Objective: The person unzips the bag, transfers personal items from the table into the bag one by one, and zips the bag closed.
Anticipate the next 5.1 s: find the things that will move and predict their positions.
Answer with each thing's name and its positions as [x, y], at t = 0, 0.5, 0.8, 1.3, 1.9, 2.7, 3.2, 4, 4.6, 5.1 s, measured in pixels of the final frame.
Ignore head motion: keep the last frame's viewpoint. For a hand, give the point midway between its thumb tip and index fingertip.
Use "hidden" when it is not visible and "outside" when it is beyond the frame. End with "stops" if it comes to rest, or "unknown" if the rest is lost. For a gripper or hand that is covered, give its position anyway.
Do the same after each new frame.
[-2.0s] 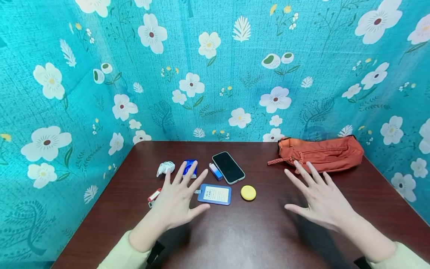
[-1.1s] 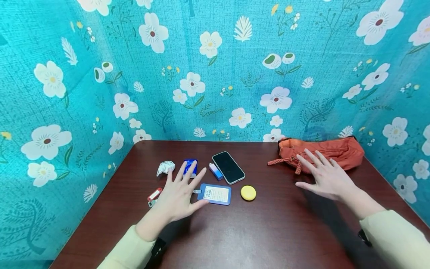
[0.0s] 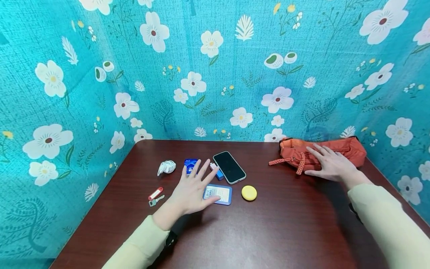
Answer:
orange waist bag: [323, 155] [323, 155] [323, 155] [328, 160] [333, 173] [315, 195] [309, 206] [305, 214] stops
right hand: [310, 160] [310, 160] [309, 161] [307, 169] [299, 170] [287, 180] [281, 182] [275, 183] [276, 178] [279, 174]

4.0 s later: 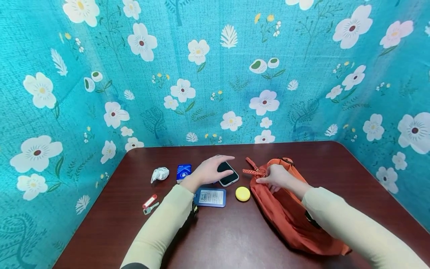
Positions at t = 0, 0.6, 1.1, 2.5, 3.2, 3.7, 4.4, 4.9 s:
left hand: [237, 165] [238, 167] [246, 165] [259, 169] stops
right hand: [266, 182] [267, 177] [270, 173] [270, 171] stops

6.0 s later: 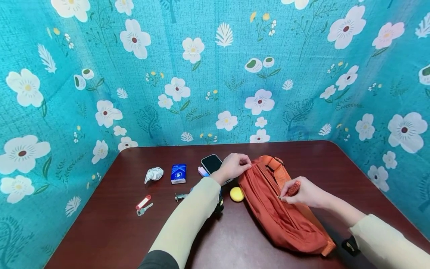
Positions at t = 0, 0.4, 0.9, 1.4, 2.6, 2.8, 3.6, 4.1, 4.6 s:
left hand: [255, 167] [255, 166] [257, 166] [255, 165] [254, 165] [254, 166] [266, 176] [264, 181] [263, 180]
right hand: [286, 200] [297, 217] [309, 236] [296, 202] [277, 187] [279, 186] [280, 177] [282, 177] [284, 180]

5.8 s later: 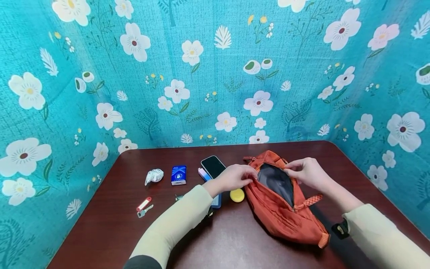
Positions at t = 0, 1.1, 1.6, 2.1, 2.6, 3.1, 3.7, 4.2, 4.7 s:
round yellow case: [237, 195] [237, 195] [237, 195] [237, 194] [239, 185] [254, 173] [264, 178] [264, 183] [265, 187]
left hand: [259, 180] [244, 196] [243, 196] [242, 197] [244, 186] [259, 174] [269, 178] [270, 182] [268, 182]

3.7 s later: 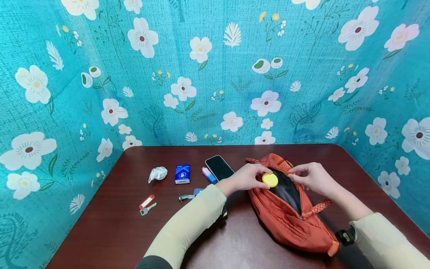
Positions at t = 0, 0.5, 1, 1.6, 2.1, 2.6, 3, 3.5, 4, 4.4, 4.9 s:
round yellow case: [270, 180] [270, 186] [270, 190] stops
left hand: [275, 181] [275, 185] [274, 185] [260, 185] [233, 175] [219, 172] [213, 173] [213, 175] [212, 179] [212, 178] [220, 174]

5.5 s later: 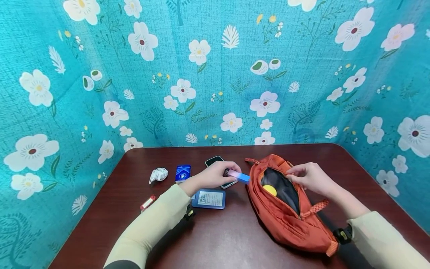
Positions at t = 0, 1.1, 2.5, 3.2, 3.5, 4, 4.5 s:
pink and blue tube: [239, 176] [269, 183] [276, 195] stops
left hand: [243, 178] [272, 182] [277, 190] [247, 178] [232, 172] [226, 172] [228, 174]

